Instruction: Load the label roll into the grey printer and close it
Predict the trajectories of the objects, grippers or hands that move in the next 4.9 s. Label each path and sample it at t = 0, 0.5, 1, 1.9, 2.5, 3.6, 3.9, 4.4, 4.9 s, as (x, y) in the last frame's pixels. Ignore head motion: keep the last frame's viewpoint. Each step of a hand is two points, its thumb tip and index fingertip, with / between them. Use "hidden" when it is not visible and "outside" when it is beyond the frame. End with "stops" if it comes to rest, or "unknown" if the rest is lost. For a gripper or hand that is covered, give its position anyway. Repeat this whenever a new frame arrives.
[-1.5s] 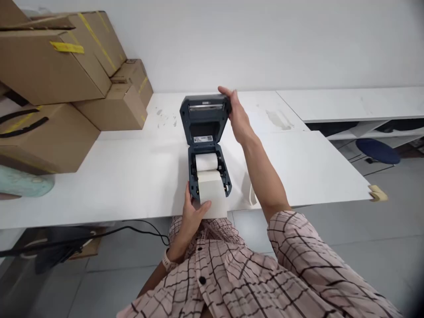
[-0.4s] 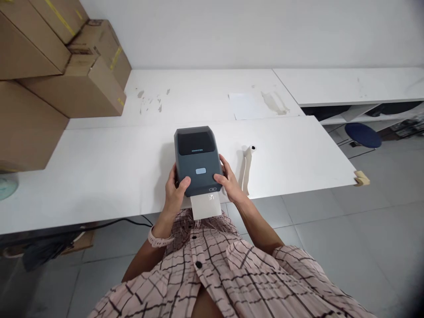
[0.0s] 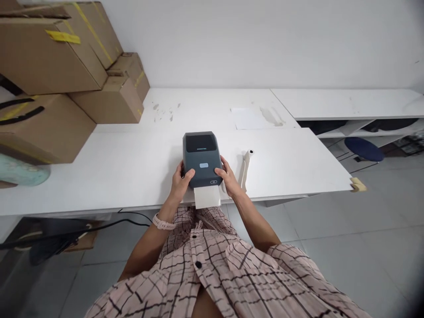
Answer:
grey label printer: (202, 160) (199, 161) (202, 162) (203, 154) (199, 141) stops
wide white label roll: (201, 155) (201, 155) (201, 155) (201, 155) (201, 155) (236, 139) (233, 147) stops
small narrow label roll: (249, 155) (249, 155) (249, 155) (249, 155) (249, 155) (249, 155) (249, 155) (245, 143) (197, 158)
left hand: (194, 168)/(188, 159) (206, 200)/(200, 208) (179, 182)/(181, 182) (177, 165)/(178, 150) (189, 162)/(184, 151) stops
right hand: (214, 168)/(218, 155) (200, 178)/(196, 170) (217, 174)/(220, 158) (230, 161)/(225, 147) (205, 101)/(219, 79) (237, 146)/(228, 122) (240, 148)/(238, 128) (241, 149)/(233, 139) (199, 162)/(193, 157)

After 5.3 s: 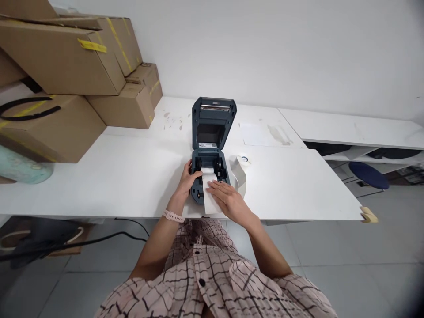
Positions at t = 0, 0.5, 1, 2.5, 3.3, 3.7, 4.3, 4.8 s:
grey label printer: (211, 151) (212, 151) (212, 151) (211, 173) (213, 173) (214, 172) (211, 151) (211, 152)
small narrow label roll: (207, 172) (207, 172) (207, 172) (207, 172) (207, 172) (207, 172) (207, 172) (232, 175)
left hand: (202, 172)/(195, 160) (208, 186)/(193, 171) (209, 196)/(193, 179) (208, 185)/(195, 171) (207, 205)/(201, 221) (191, 184)/(192, 173) (202, 172)/(194, 156) (197, 173)/(191, 154)
right hand: (214, 196)/(204, 190) (258, 166)/(258, 154) (245, 168)/(246, 153) (227, 182)/(229, 167) (213, 193)/(208, 177) (226, 188)/(233, 168) (212, 151)/(206, 148) (234, 182)/(222, 171)

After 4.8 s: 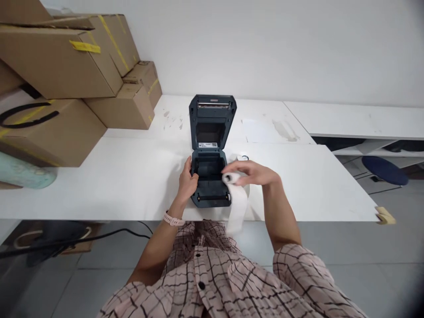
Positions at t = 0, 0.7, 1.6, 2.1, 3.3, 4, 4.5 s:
grey label printer: (211, 152) (209, 151) (212, 148) (212, 150) (212, 160) (212, 174) (211, 174)
wide white label roll: (244, 159) (244, 159) (211, 167) stops
small narrow label roll: (231, 178) (256, 176) stops
left hand: (197, 175)/(190, 155) (197, 175)/(192, 156) (197, 176)/(191, 156) (196, 174)/(193, 157) (204, 201)/(191, 182) (200, 191)/(193, 178) (197, 204)/(186, 193)
right hand: (234, 185)/(222, 173) (259, 177)/(256, 165) (204, 177)/(199, 162) (204, 208)/(201, 188) (250, 118)/(231, 107) (225, 189)/(232, 175) (225, 191)/(234, 174)

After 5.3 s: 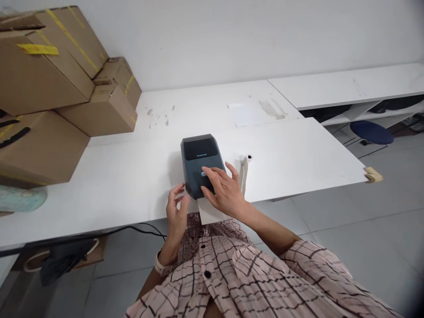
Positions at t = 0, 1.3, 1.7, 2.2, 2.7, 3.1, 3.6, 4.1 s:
grey label printer: (202, 165) (205, 164) (200, 148) (200, 143) (200, 147) (199, 146) (199, 146) (200, 142)
wide white label roll: (201, 160) (201, 160) (201, 160) (201, 160) (231, 141) (230, 147) stops
small narrow label roll: (248, 160) (248, 160) (248, 160) (248, 160) (248, 160) (248, 160) (245, 154) (199, 162)
left hand: (187, 193)/(184, 185) (177, 182)/(175, 162) (188, 167)/(180, 155) (186, 169)/(186, 159) stops
right hand: (204, 185)/(198, 166) (232, 175)/(229, 155) (199, 112)/(212, 81) (199, 169)/(184, 145) (231, 151)/(223, 120) (235, 153)/(233, 131) (239, 162)/(227, 149) (202, 168)/(188, 157)

